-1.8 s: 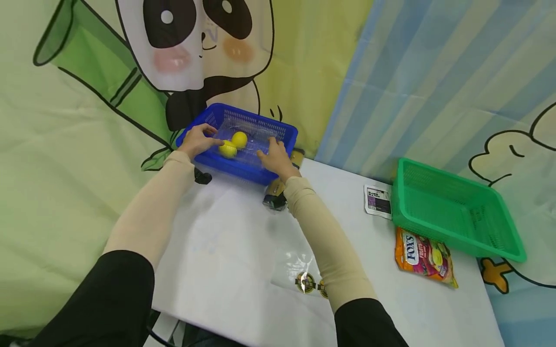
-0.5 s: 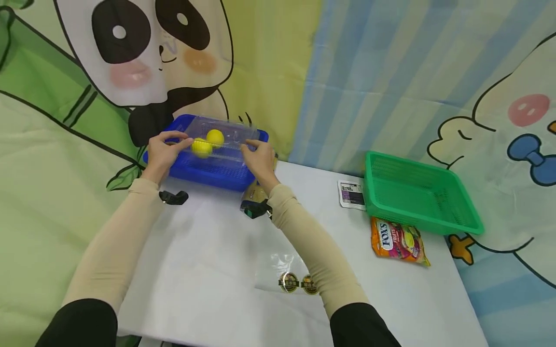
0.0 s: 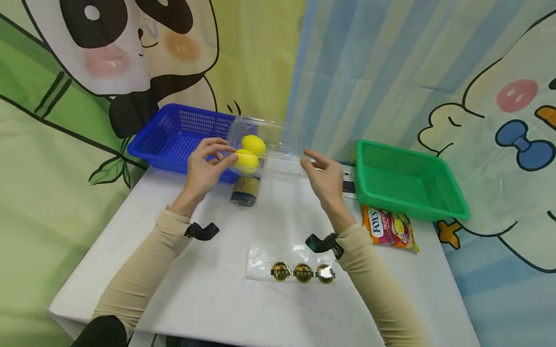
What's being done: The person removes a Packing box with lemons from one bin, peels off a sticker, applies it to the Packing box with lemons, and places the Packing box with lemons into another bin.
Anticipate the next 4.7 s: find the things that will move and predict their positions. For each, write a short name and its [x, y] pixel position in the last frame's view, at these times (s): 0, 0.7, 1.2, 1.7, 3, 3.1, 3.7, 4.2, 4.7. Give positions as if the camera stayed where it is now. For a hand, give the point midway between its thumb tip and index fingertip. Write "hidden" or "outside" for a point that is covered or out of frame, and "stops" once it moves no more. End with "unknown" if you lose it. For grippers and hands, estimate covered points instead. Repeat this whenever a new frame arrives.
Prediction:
clear plastic box with two lemons: [266, 149] [299, 198] stops
left hand: [230, 154] [267, 212] [266, 213] [267, 219] [262, 262] stops
right hand: [299, 156] [331, 209] [328, 212] [323, 219] [272, 267] [272, 267] [270, 270] [271, 269] [279, 266]

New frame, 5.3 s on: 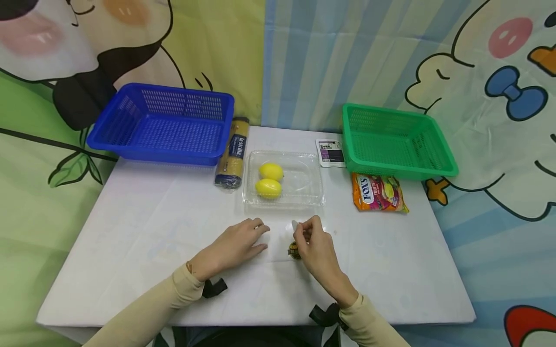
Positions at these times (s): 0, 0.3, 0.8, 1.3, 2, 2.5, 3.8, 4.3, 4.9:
round gold and black sticker: [303, 232] [291, 210] [283, 203] [284, 179] [286, 173] stops
left hand: [266, 240] [283, 213] [276, 196] [276, 173] [277, 163] [278, 164] [281, 183] [272, 177] [252, 174]
right hand: [296, 230] [288, 220] [284, 206] [290, 177] [292, 170] [290, 173] [285, 176] [300, 173] [317, 179]

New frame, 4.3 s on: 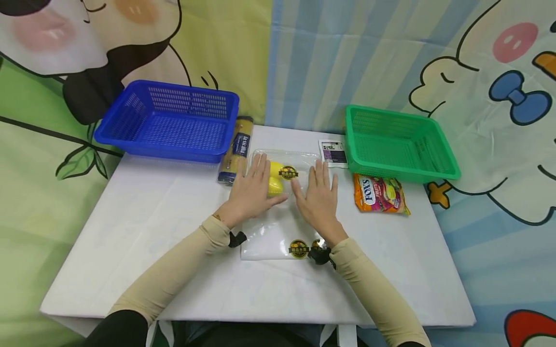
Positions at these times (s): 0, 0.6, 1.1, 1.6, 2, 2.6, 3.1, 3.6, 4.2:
clear plastic box with two lemons: [287, 177] [286, 177] [297, 167] [350, 140] [390, 130] [399, 136] [394, 142] [392, 150] [391, 150]
round gold and black sticker: [288, 173] [288, 173] [298, 164] [353, 132] [393, 120] [404, 127] [398, 135] [395, 145] [395, 145]
left hand: [275, 176] [255, 173] [265, 167] [315, 139] [359, 125] [373, 134] [379, 134] [375, 159] [375, 153]
right hand: [302, 172] [320, 179] [332, 170] [390, 142] [433, 128] [440, 134] [430, 142] [423, 152] [416, 152]

